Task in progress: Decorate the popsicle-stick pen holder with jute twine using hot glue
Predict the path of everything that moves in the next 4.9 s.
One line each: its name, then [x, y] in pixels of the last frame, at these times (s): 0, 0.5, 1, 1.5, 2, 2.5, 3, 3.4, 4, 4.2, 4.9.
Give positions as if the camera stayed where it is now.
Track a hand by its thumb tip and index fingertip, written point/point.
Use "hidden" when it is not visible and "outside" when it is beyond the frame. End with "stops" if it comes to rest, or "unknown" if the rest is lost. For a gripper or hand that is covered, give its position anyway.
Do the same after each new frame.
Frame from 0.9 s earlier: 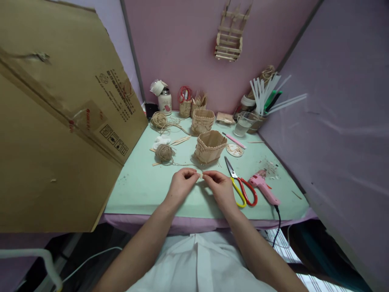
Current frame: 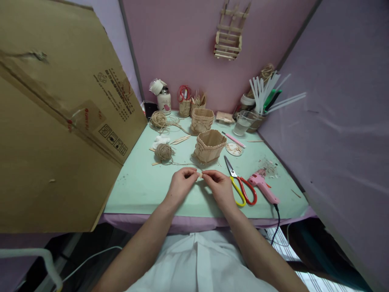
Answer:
right hand: [202, 174]/[201, 174] [203, 174]/[201, 174] [202, 175]/[201, 174] [204, 172]/[203, 172] [207, 173]/[205, 173] [207, 175]/[205, 178] [210, 173]/[204, 168] [206, 174]/[210, 174] [205, 173]/[207, 171] [205, 174]/[205, 176] [207, 171]/[207, 175]

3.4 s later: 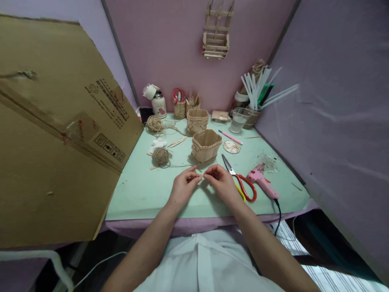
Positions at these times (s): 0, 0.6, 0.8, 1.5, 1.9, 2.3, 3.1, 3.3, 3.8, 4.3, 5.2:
small wooden ornament: [202, 175] [202, 174] [201, 174] [202, 175] [201, 173] [198, 173] [204, 179] [204, 179] [202, 174] [197, 174] [185, 156]
left hand: [200, 178]/[201, 177] [199, 177]/[202, 178] [199, 177]/[202, 178] [201, 177]/[202, 178] [200, 175]/[200, 177] [200, 174]/[199, 177] [207, 182]/[208, 182] [207, 182]/[207, 183] [202, 175]/[201, 176] [200, 176]/[202, 173] [186, 155]/[184, 157]
right hand: [203, 175]/[207, 174] [202, 174]/[204, 172] [202, 175]/[202, 176] [203, 171]/[204, 175] [205, 174]/[200, 173] [212, 169]/[214, 175] [204, 178]/[200, 179] [204, 178]/[201, 179] [202, 175]/[203, 177] [207, 175]/[210, 179] [257, 178]/[261, 175]

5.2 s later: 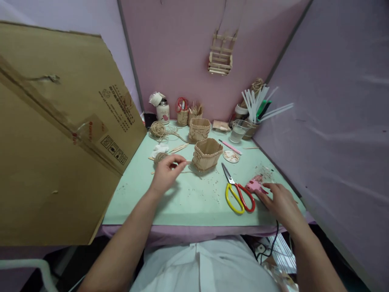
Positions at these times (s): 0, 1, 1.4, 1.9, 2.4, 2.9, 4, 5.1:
pink hot glue gun: [258, 188] [250, 173] [243, 172] [238, 168] [234, 166] [233, 166] [232, 167] [246, 166]
small wooden ornament: [188, 163] [203, 152] [203, 147] [203, 144] stops
left hand: [189, 162]/[187, 163] [203, 154]/[202, 153] [204, 148]/[203, 147] [204, 146]/[202, 144] stops
right hand: [256, 189]/[260, 186] [250, 179]/[241, 183] [244, 180]/[231, 183] [240, 174]/[229, 179] [235, 173]/[226, 178] [234, 173]/[226, 176] [232, 174]/[225, 178] [244, 173]/[241, 176]

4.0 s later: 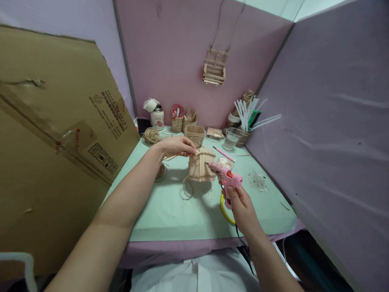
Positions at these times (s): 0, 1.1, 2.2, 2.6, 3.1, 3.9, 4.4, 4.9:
pink hot glue gun: [228, 178] [241, 177] [260, 186] stops
small wooden ornament: [197, 152] [198, 152] [200, 154] [210, 156] [205, 159] stops
left hand: [197, 154]/[196, 153] [198, 154]/[196, 154] [200, 155]/[198, 155] [201, 154]/[198, 152] [204, 158]/[199, 150] stops
right hand: [228, 184]/[220, 187] [239, 183]/[236, 185] [202, 153]/[202, 156] [212, 154]/[212, 158] [208, 158]/[207, 160] [208, 159]/[206, 161] [209, 159]/[206, 159] [209, 163]/[211, 147]

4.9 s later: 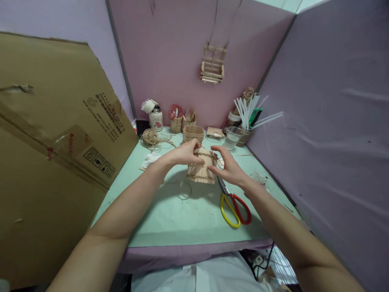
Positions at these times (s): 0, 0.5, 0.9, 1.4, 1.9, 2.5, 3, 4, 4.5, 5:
jute twine strand: [184, 191] [184, 191] [184, 191] [184, 191] [184, 191] [184, 191] [184, 191] [184, 191] [192, 190] [193, 191]
left hand: [203, 163]/[200, 151] [205, 154]/[201, 152] [206, 156]/[203, 153] [207, 157]/[204, 153] [207, 157]/[204, 153] [211, 158]/[207, 154] [209, 175]/[207, 167] [190, 166]/[190, 163] [187, 176]/[185, 180] [186, 183]/[187, 184]
right hand: [208, 165]/[209, 148] [207, 165]/[209, 148] [208, 165]/[210, 149] [208, 165]/[211, 149] [209, 164]/[212, 149] [213, 164]/[218, 150] [223, 181]/[225, 172] [201, 189]/[203, 188] [203, 188]/[204, 189] [208, 177]/[210, 164]

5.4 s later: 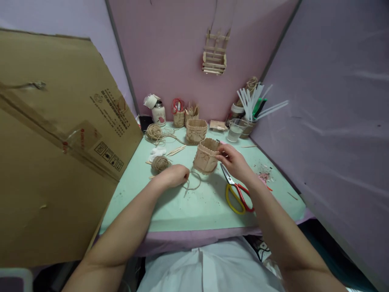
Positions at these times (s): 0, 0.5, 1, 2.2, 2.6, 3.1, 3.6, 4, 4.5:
jute twine strand: [193, 181] [195, 190] [208, 181] [208, 181] [209, 181] [204, 184] [203, 186] [201, 184] [202, 176]
left hand: [184, 179]/[186, 182] [203, 185]/[200, 188] [207, 191]/[203, 195] [209, 189]/[210, 191] [209, 190]/[212, 192] [202, 177]/[200, 176] [207, 179]/[203, 182] [203, 178]/[201, 182] [202, 179]/[203, 182]
right hand: [215, 155]/[216, 155] [221, 173]/[218, 173] [208, 179]/[208, 181] [206, 177]/[207, 181] [208, 176]/[209, 181] [205, 178]/[209, 180] [203, 181]/[211, 182] [205, 177]/[205, 178] [203, 177]/[202, 178]

